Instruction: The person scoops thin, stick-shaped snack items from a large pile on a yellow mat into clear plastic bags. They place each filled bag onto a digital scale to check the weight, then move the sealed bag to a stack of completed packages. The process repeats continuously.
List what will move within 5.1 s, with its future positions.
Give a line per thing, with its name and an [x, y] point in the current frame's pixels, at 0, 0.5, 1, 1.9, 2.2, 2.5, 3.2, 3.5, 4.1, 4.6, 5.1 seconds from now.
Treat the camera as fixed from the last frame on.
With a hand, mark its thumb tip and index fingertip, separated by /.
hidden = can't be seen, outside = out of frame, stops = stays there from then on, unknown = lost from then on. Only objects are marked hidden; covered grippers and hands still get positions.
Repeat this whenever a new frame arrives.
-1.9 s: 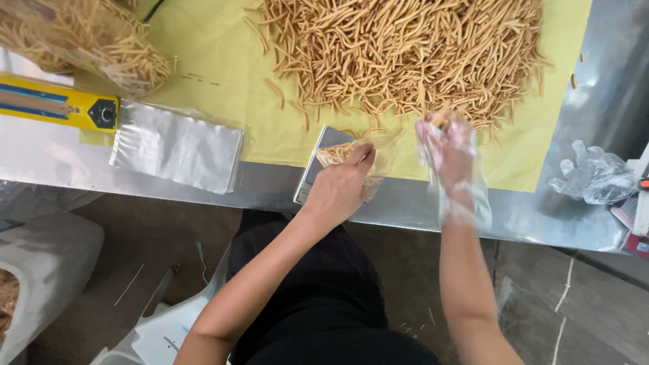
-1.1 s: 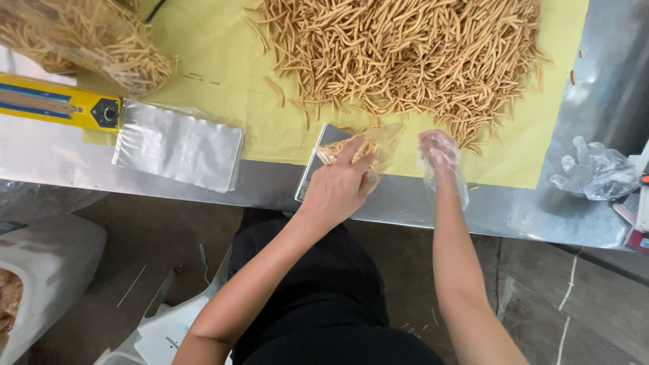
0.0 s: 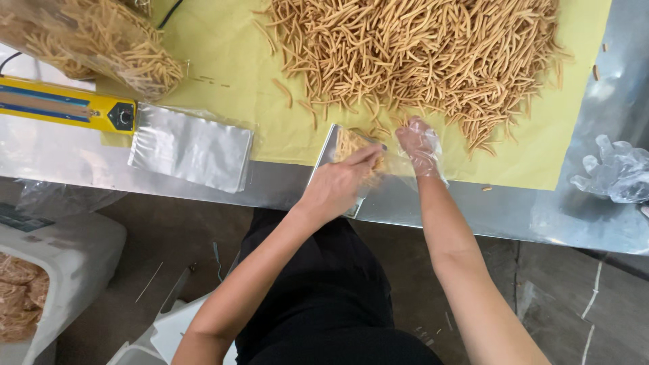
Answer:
clear plastic snack bag: [359, 154] [352, 152] [355, 164] [360, 172] [361, 171] [359, 167] [355, 165] [360, 166] [347, 132] [193, 20] [148, 23]
few snack sticks: hidden hidden [405, 127] [441, 202] hidden hidden hidden hidden hidden hidden hidden
left hand: [357, 175]/[372, 159] [357, 194]/[378, 173] [353, 192]/[367, 167] [337, 176]/[347, 156] [341, 177]/[350, 159] [331, 180]/[340, 160] [322, 174]/[329, 155] [331, 176]/[341, 158] [329, 156]/[325, 122] [123, 2]/outside [214, 104]/[206, 105]
right hand: [400, 131]/[409, 128] [401, 134]/[408, 126] [401, 133]/[406, 133] [434, 199]/[440, 196] [399, 202]/[408, 186] [431, 136]/[430, 132] [403, 145]/[409, 139] [423, 148]/[425, 146] [412, 142]/[421, 139] [400, 158]/[409, 154] [403, 177]/[413, 173]

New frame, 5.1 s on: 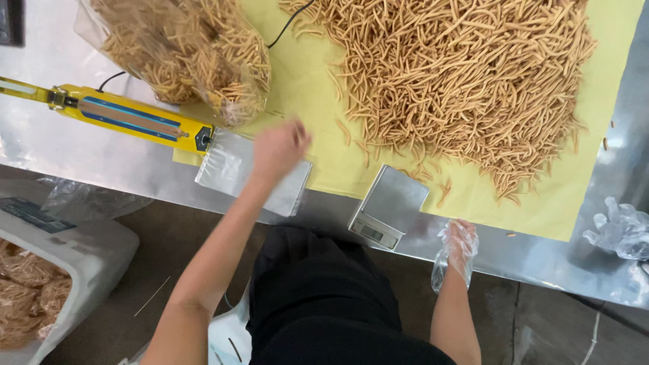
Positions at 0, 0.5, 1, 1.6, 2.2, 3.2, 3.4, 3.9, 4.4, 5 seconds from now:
clear plastic snack bag: hidden [258, 171] [263, 179] [307, 133] [351, 92] [368, 100] [370, 106] [361, 98] [356, 77] [366, 89]
handful of snack sticks: hidden hidden hidden hidden [419, 121] [423, 102] [414, 110] [363, 93] [361, 64] [369, 76]
left hand: [304, 138]/[295, 138] [298, 202]/[295, 195] [278, 191]/[281, 187] [332, 115]/[331, 112] [366, 118]/[383, 95] [405, 120]/[405, 82] [395, 123]/[400, 75] [361, 109]/[359, 57] [361, 98]/[361, 38] [363, 104]/[361, 52]
right hand: [451, 216]/[459, 213] [456, 202]/[460, 197] [474, 180]/[458, 177] [435, 138]/[416, 124] [446, 106]/[429, 88] [448, 106]/[448, 89] [431, 101]/[428, 86] [436, 162]/[397, 155] [392, 97]/[370, 89] [454, 95]/[432, 76]

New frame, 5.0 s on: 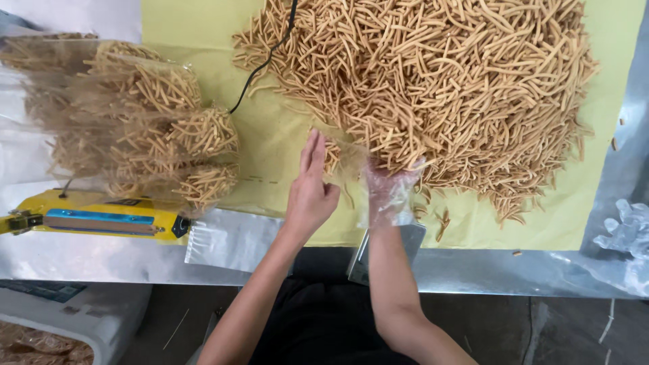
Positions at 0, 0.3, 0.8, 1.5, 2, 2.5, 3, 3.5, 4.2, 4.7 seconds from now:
clear plastic snack bag: [333, 157] [343, 148] [341, 152] [350, 165] [333, 184] [367, 244] [418, 256] [416, 247] [418, 257] [417, 256]
handful of snack sticks: [393, 152] [434, 155] [368, 153] [353, 178] hidden hidden hidden hidden hidden hidden
small bunch of snack sticks: hidden hidden hidden hidden hidden hidden hidden hidden [432, 161] [512, 190]
left hand: [328, 187]/[318, 134] [347, 180]/[336, 130] [346, 183]/[332, 131] [334, 179]/[334, 162] [345, 247]/[367, 220] [378, 303]/[403, 275] [441, 327]/[466, 298] [438, 306]/[451, 278] [413, 312]/[431, 298] [419, 305]/[437, 294]
right hand: [430, 155]/[405, 128] [490, 173]/[455, 127] [393, 163]/[390, 144] [451, 211]/[440, 187] [464, 245]/[462, 243] [429, 210]/[426, 189] [440, 181]/[442, 171] [417, 180]/[392, 161] [430, 180]/[430, 167] [496, 194]/[500, 179]

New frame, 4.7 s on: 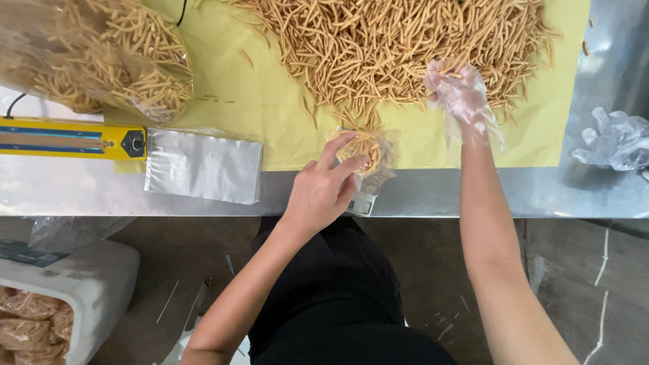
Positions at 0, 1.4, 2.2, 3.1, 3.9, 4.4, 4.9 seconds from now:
few snack sticks: hidden hidden hidden hidden [415, 168] [383, 149] [372, 169]
left hand: [350, 179]/[364, 159] [352, 169]/[344, 170] [327, 169]/[328, 160] [277, 164]/[274, 156] [321, 167]/[323, 157] [319, 170]/[320, 160] [331, 172]/[336, 147]
right hand: [437, 77]/[439, 61] [448, 174]/[449, 166] [413, 134]/[409, 126] [347, 81]/[345, 79] [426, 164]/[428, 158] [396, 166]/[401, 149] [427, 164]/[431, 158]

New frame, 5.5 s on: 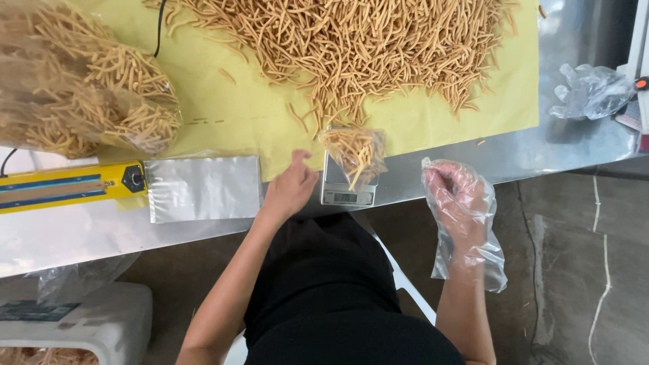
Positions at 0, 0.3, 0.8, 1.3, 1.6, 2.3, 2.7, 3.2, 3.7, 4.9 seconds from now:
clear plastic snack bag: [355, 153] [355, 153] [354, 155] [361, 155] [354, 146] [356, 141] [360, 145] [361, 158] [355, 158] [317, 97]
left hand: [316, 173]/[309, 154] [325, 178]/[322, 156] [373, 166]/[386, 146] [377, 174]/[394, 143] [356, 172]/[370, 139] [335, 147]/[340, 123] [336, 159]/[342, 136] [395, 150]/[405, 139] [324, 181]/[327, 162] [290, 109]/[297, 63]
right hand: [428, 174]/[432, 167] [423, 175]/[428, 171] [432, 175]/[436, 170] [416, 126]/[417, 122] [384, 109]/[385, 96] [398, 129]/[400, 130] [418, 149]/[418, 139] [451, 160]/[456, 160] [385, 115]/[391, 112] [429, 124]/[430, 124]

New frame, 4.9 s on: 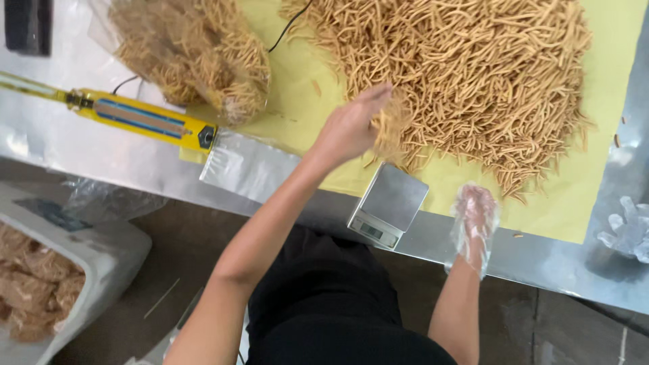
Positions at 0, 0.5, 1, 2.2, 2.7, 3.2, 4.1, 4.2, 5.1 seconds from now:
clear plastic snack bag: [387, 127] outside outside hidden outside stops
clear plastic snack bag: hidden hidden hidden [250, 167] [249, 159] [282, 117] [317, 92] [322, 88] [313, 36]
handful of snack sticks: hidden hidden hidden hidden hidden [394, 125] [384, 85] [375, 84] [320, 38]
left hand: [364, 126]/[388, 92] outside outside [281, 187]/[281, 184] [260, 160]/[262, 159] [292, 131]/[295, 133] [347, 109]/[352, 87] [348, 114]/[349, 77] [307, 79]/[309, 25]
right hand: [468, 189]/[468, 190] [441, 180]/[443, 177] [406, 166]/[407, 163] [423, 195]/[422, 196] [467, 179]/[448, 177] [401, 126]/[392, 123] [408, 80]/[404, 67] [398, 76]/[397, 62] [347, 110]/[320, 107]

